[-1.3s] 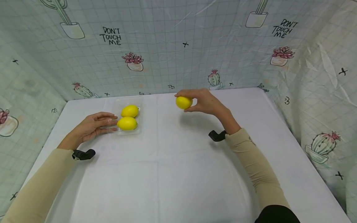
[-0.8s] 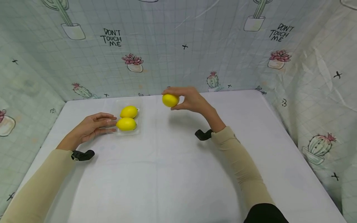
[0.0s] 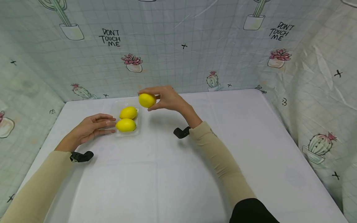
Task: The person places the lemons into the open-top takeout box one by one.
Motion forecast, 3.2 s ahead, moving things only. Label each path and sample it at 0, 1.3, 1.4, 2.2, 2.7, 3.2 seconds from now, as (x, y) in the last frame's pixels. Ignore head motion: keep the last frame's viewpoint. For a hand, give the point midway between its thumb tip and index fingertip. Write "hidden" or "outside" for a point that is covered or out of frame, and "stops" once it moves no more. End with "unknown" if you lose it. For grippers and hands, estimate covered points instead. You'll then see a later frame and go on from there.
yellow lemon: (147, 100) (126, 92) (124, 92) (118, 96) (120, 105) (120, 105)
right hand: (141, 102) (121, 93) (119, 93) (115, 98) (119, 96) (144, 102)

